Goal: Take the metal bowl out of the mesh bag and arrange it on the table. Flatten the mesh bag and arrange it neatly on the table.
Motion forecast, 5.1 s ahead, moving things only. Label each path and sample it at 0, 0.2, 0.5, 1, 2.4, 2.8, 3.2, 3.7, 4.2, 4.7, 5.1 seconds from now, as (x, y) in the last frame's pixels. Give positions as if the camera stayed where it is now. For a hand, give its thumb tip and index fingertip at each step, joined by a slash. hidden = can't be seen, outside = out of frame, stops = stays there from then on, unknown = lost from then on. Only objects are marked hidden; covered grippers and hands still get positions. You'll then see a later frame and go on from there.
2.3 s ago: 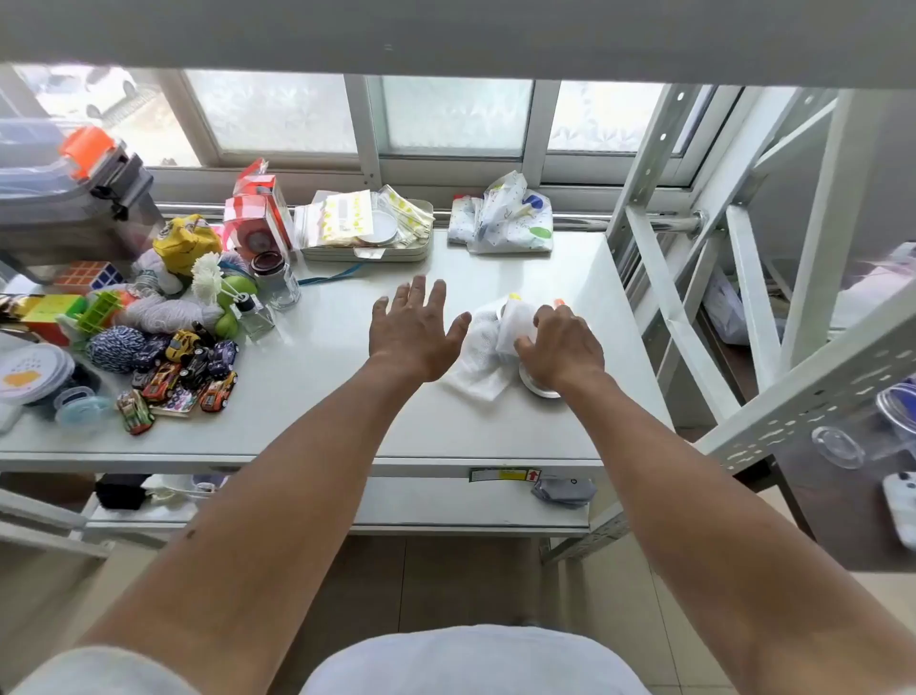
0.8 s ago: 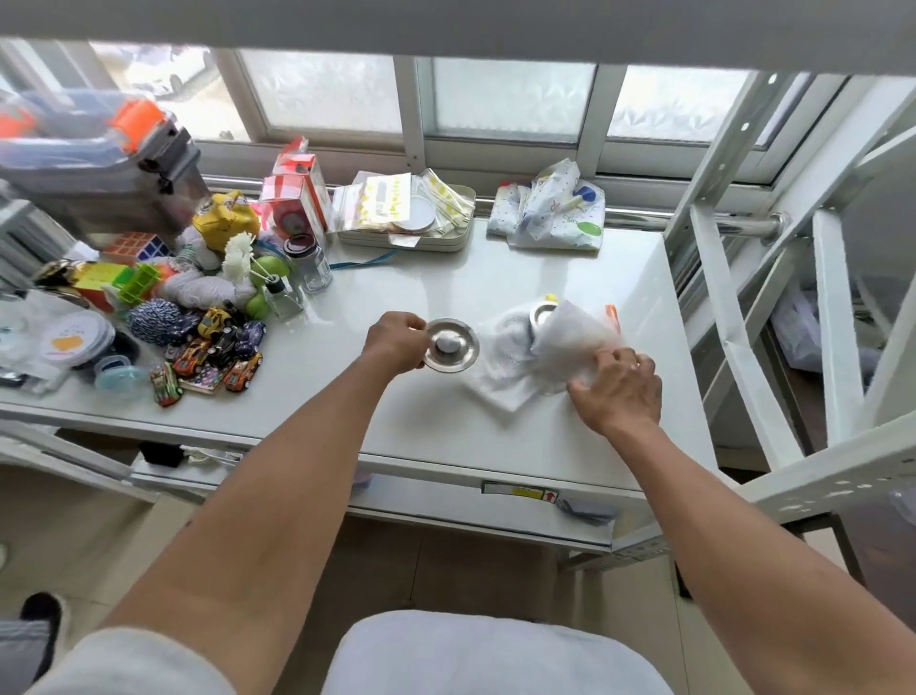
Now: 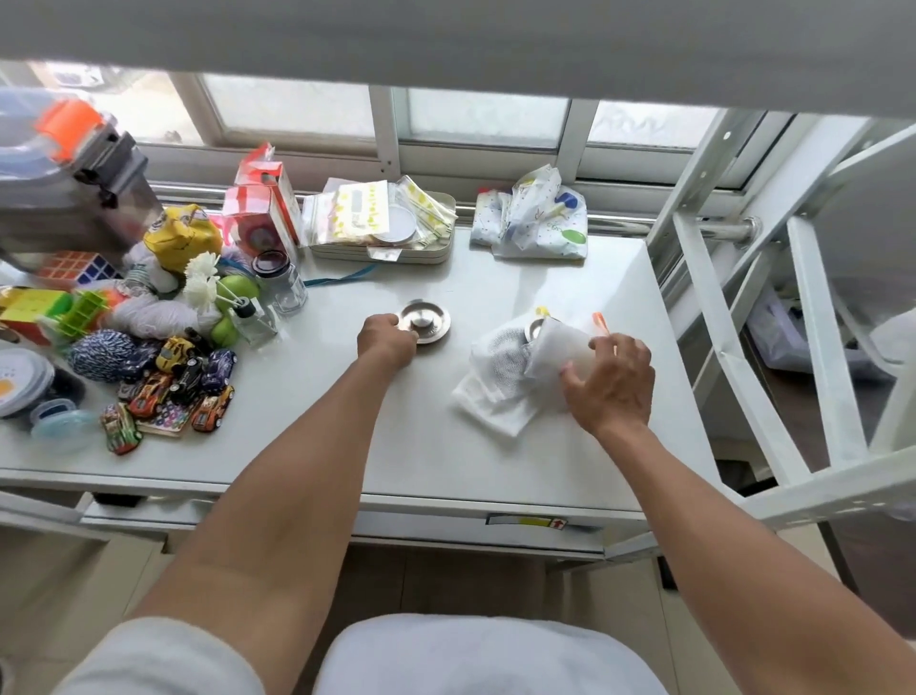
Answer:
medium metal bowl: (540, 331) (540, 331) (543, 336) (545, 342) (414, 378) stops
large metal bowl: hidden hidden hidden hidden hidden hidden (521, 376) (424, 431) (396, 443) stops
yellow-trimmed white mesh bag: (497, 398) (497, 398) (497, 398) (497, 398) (497, 398) (497, 398) (497, 398) (497, 398) (497, 398) (531, 372) (524, 321)
yellow-trimmed white mesh bag: (502, 357) (502, 357) hidden hidden (508, 360) (522, 349) (539, 343) (537, 341) (539, 348) (590, 332) (605, 299)
pink-trimmed white mesh bag: (563, 351) (622, 368) (611, 361) (661, 379) (665, 401) stops
left hand: (411, 335)/(409, 330) (429, 331)/(423, 318) (530, 343)/(528, 334) (535, 341)/(531, 348) (384, 373)/(388, 364) (477, 357)/(487, 356) (500, 362)/(499, 359) (393, 426)/(398, 415) (403, 396)/(399, 386) (523, 409)/(528, 382) (509, 329)/(501, 321)
right hand: (570, 365)/(593, 348) (524, 380)/(538, 337) (546, 384)/(568, 370) (596, 378)/(597, 378) (501, 387)/(535, 350) (521, 383)/(530, 368) (561, 367)/(550, 372) (564, 365)/(557, 381) (562, 373)/(552, 376) (612, 357)/(600, 341) (619, 331)/(613, 306)

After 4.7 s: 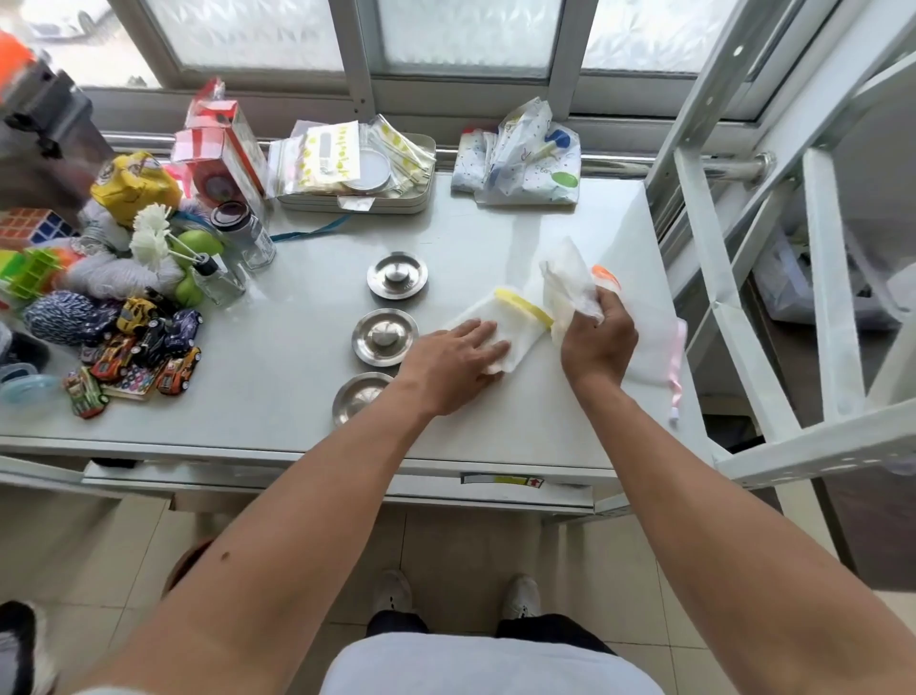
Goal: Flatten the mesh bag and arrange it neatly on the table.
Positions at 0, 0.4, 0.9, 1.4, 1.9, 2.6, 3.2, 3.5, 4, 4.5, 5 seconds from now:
yellow-trimmed white mesh bag: (501, 327) (498, 268) (487, 272) (481, 271) (478, 275) stops
yellow-trimmed white mesh bag: (570, 282) (586, 243) (581, 233) (547, 285) (557, 286) stops
orange-trimmed white mesh bag: (607, 282) (607, 282) (607, 282) (607, 282) (607, 282) (607, 282) (607, 282) (628, 330) (545, 387) (512, 406) (503, 398)
pink-trimmed white mesh bag: (651, 353) (651, 353) (651, 353) (651, 353) (651, 353) (651, 353) (715, 325) (707, 339) (676, 384) (650, 415) (727, 402)
left hand: (500, 367)/(507, 339) (485, 282)/(478, 274) (490, 309)/(483, 291) (516, 307)/(502, 280) (522, 325)/(505, 283) (538, 335)/(534, 306) (555, 358)/(554, 363) (574, 359)/(566, 367) (466, 412)/(470, 399) (441, 411)/(439, 400) (535, 407)/(532, 368)
right hand: (593, 309)/(583, 292) (600, 281)/(596, 253) (599, 259)/(592, 238) (572, 321)/(554, 306) (596, 310)/(578, 288) (589, 304)/(599, 264) (615, 316)/(648, 308) (623, 321)/(645, 322) (629, 332)/(635, 335) (617, 361)/(611, 355) (595, 304)/(610, 292)

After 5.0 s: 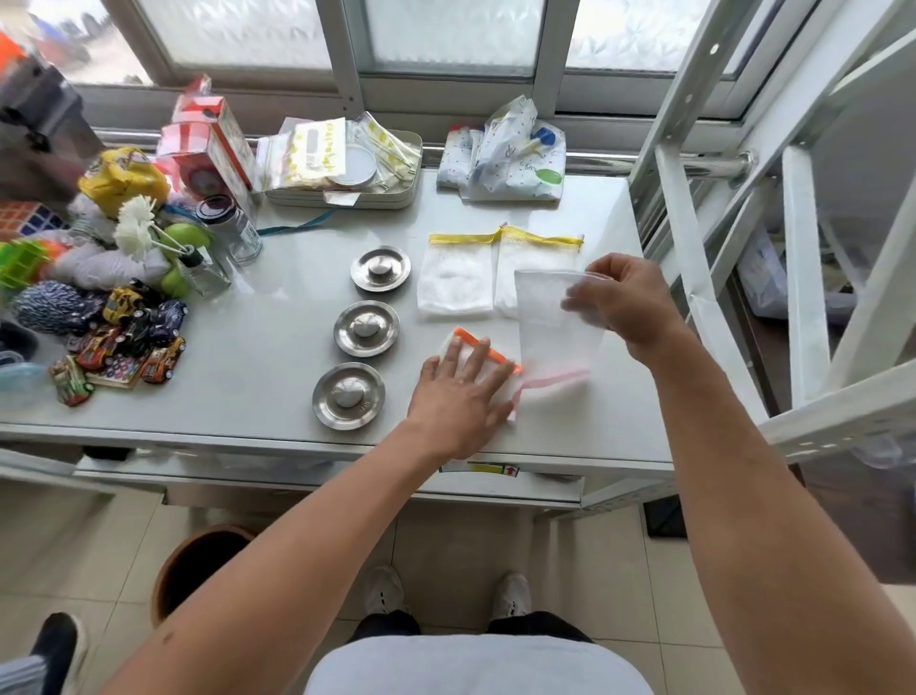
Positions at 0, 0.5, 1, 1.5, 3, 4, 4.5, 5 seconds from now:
orange-trimmed white mesh bag: (465, 380) (438, 379) stops
pink-trimmed white mesh bag: (557, 327) (540, 389) (554, 403) (584, 363) (535, 391) stops
left hand: (512, 396)/(510, 359) (470, 366)/(454, 328) (500, 365)/(497, 357) (468, 348)/(476, 330) (472, 357)/(463, 326) (461, 350)/(452, 324) (463, 344)/(455, 322) (459, 277)/(441, 247)
right hand: (568, 294)/(582, 282) (570, 421)/(570, 405) (562, 372)/(575, 380) (586, 300)/(598, 326) (582, 321)/(587, 346) (546, 312)/(544, 314) (543, 312)/(546, 303) (488, 285)/(514, 251)

